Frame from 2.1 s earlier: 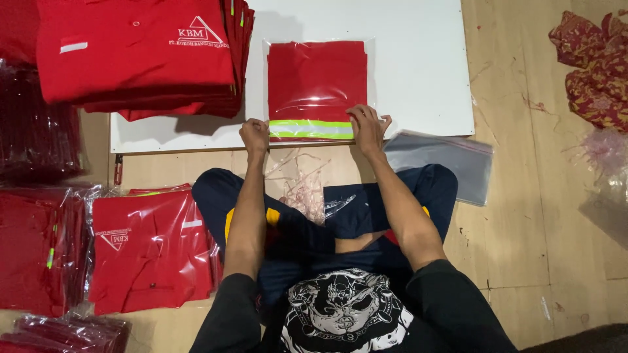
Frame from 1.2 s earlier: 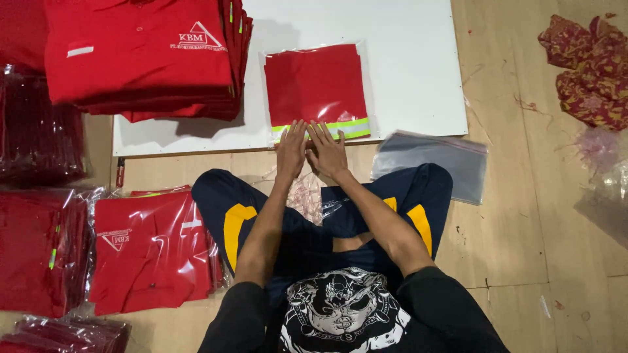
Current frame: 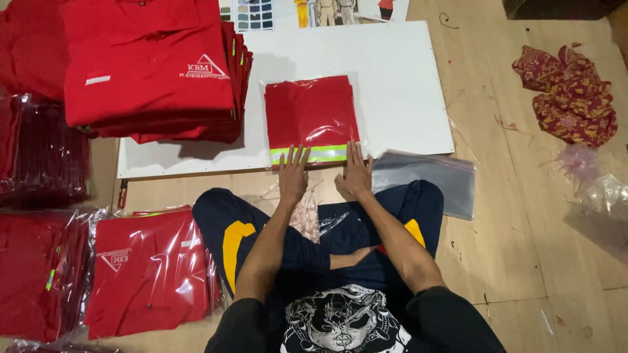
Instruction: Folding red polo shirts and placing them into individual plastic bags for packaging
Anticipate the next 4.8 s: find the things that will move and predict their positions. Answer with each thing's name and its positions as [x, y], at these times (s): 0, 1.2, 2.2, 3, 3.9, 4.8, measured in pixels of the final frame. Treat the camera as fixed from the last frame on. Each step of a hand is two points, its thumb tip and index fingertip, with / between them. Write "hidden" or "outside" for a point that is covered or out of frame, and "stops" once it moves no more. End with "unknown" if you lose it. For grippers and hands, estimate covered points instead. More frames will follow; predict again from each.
red polo shirt in clear plastic bag: [312, 120] [311, 121] [317, 125] [313, 124] [310, 128] [315, 135]
left hand: [305, 174]/[310, 148] [312, 164]/[310, 149] [304, 91]/[301, 78] [266, 164]/[261, 167] [273, 167]/[272, 169] [312, 150]/[306, 134]
right hand: [339, 175]/[347, 142] [348, 177]/[350, 149] [347, 153]/[360, 157] [371, 159]/[373, 157] [359, 158]/[370, 163] [326, 150]/[333, 133]

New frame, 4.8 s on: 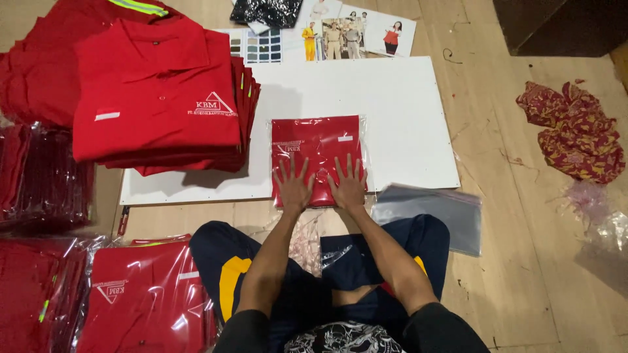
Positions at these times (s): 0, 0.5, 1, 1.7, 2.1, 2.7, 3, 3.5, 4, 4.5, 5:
red polo shirt in clear plastic bag: [317, 161] [317, 161] [316, 160] [321, 164] [317, 160] [305, 178] [246, 232] [132, 295] [127, 305] [122, 309] [122, 306]
left hand: [314, 175]/[308, 160] [314, 175]/[308, 159] [314, 173]/[309, 158] [318, 168]/[313, 152] [287, 165]/[264, 157] [274, 170]/[267, 157] [208, 212]/[201, 193] [90, 318]/[53, 304] [129, 271]/[100, 266] [136, 262]/[106, 260] [138, 263]/[105, 262]
right hand: [328, 175]/[335, 159] [328, 176]/[334, 158] [327, 174]/[335, 158] [326, 164]/[333, 148] [355, 159]/[372, 148] [344, 169]/[349, 170] [302, 204]/[307, 207] [197, 279]/[212, 253] [175, 287]/[169, 264] [171, 278]/[168, 250] [172, 282]/[172, 245]

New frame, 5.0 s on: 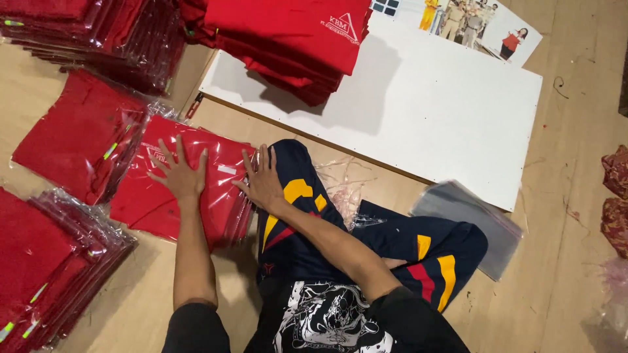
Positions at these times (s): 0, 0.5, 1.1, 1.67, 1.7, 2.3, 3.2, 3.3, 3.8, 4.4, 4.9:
red polo shirt in clear plastic bag: [184, 181] [184, 183] [198, 185] stops
single clear plastic bag: hidden hidden hidden hidden hidden [471, 221] [482, 223] [481, 221] [466, 214] [435, 189] [383, 143]
stack of clear plastic bags: [469, 226] [469, 226] [469, 226] [469, 226] [469, 226] [469, 226] [469, 226] [469, 226] [482, 227] [443, 205] [431, 201]
left hand: [207, 151]/[179, 137] [207, 153]/[181, 139] [317, 143]/[321, 135] [410, 210]/[414, 205] [412, 210]/[416, 205] [413, 209]/[414, 205] [427, 212]/[418, 206] [423, 210]/[422, 210] [412, 211]/[410, 210] [377, 201]/[376, 199] [342, 145]/[339, 139]
right hand: [231, 182]/[243, 150] [233, 183]/[245, 153] [319, 173]/[323, 162] [421, 206]/[426, 207] [424, 207]/[425, 207] [442, 205]/[443, 209] [446, 203]/[448, 208] [447, 205]/[448, 207] [450, 204]/[452, 208] [454, 205]/[458, 205] [441, 202]/[442, 210]

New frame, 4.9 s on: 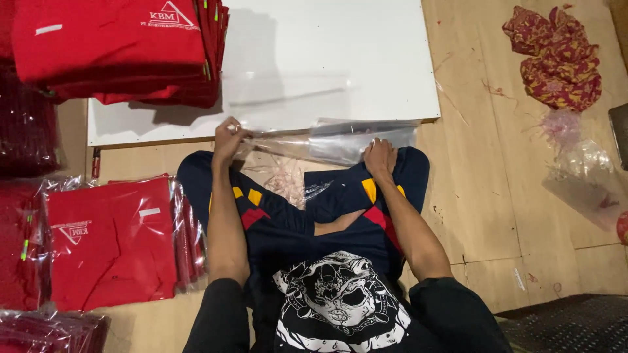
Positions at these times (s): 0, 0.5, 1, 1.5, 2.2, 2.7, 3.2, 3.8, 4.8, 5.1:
single clear plastic bag: [286, 113] [278, 111] [278, 113] [298, 66] [291, 87] [289, 88] [294, 86] [294, 99] [301, 107] [306, 110]
stack of clear plastic bags: [363, 143] [362, 140] [365, 142] [365, 142] [350, 143] [306, 156] [310, 157] stops
left hand: [249, 133]/[243, 128] [244, 131]/[235, 109] [244, 110]/[236, 103] [268, 91]/[255, 98] [263, 130]/[264, 126] [259, 127]/[264, 124] [262, 131]/[267, 125] [256, 132]/[266, 128] [299, 153]/[304, 147] [301, 146]/[307, 139]
right hand: [369, 141]/[375, 147] [338, 147]/[341, 141] [344, 125]/[349, 120] [358, 120]/[366, 113] [317, 165]/[318, 159] [277, 191]/[275, 181] [283, 194]/[277, 187] [332, 142]/[334, 138] [311, 149]/[321, 143] [319, 150]/[321, 148]

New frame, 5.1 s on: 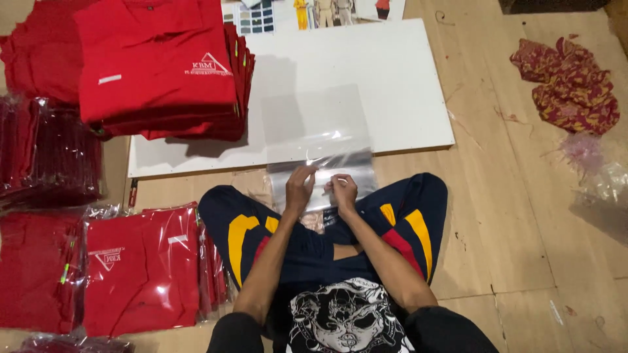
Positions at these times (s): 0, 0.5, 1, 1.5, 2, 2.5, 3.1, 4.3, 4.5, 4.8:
single clear plastic bag: [317, 142] [320, 145] [326, 136] [335, 137] [337, 131] [339, 144] [345, 159] [358, 175] [362, 184] [359, 187]
left hand: [313, 176]/[319, 169] [313, 162]/[317, 157] [334, 157]/[336, 149] [338, 166]/[347, 153] [337, 169]/[339, 164] [356, 170]/[353, 162] [374, 179]/[372, 175] [302, 137]/[299, 138] [310, 149]/[305, 148] [309, 157]/[305, 158]
right hand: [331, 178]/[333, 177] [333, 177]/[336, 178] [325, 177]/[328, 164] [327, 168]/[326, 158] [324, 154]/[330, 144] [326, 148]/[329, 126] [326, 176]/[324, 125] [326, 130]/[335, 117] [340, 134]/[350, 119] [341, 135]/[356, 123]

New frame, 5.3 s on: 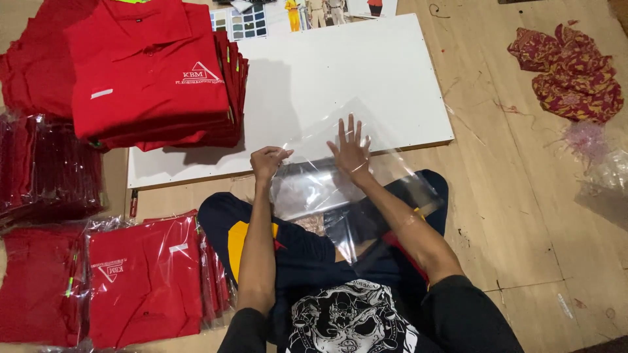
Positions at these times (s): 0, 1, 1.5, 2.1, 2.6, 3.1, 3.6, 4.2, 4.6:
single clear plastic bag: [355, 184] [353, 181] [350, 192] [346, 194] [341, 193] [340, 194] [345, 175] [332, 172] [310, 140]
left hand: [289, 154]/[282, 151] [284, 151]/[277, 149] [277, 147]/[288, 151] [276, 144]/[285, 148] [284, 156]/[284, 154] [284, 150]/[291, 160] [273, 140]/[278, 144] [258, 129]/[264, 133] [276, 144]/[263, 151]
right hand: [328, 141]/[341, 119] [306, 167]/[307, 149] [303, 186]/[301, 159] [295, 190]/[295, 164] [301, 189]/[293, 170] [303, 188]/[297, 164] [314, 170]/[311, 148] [324, 200]/[324, 180] [294, 155]/[302, 130]

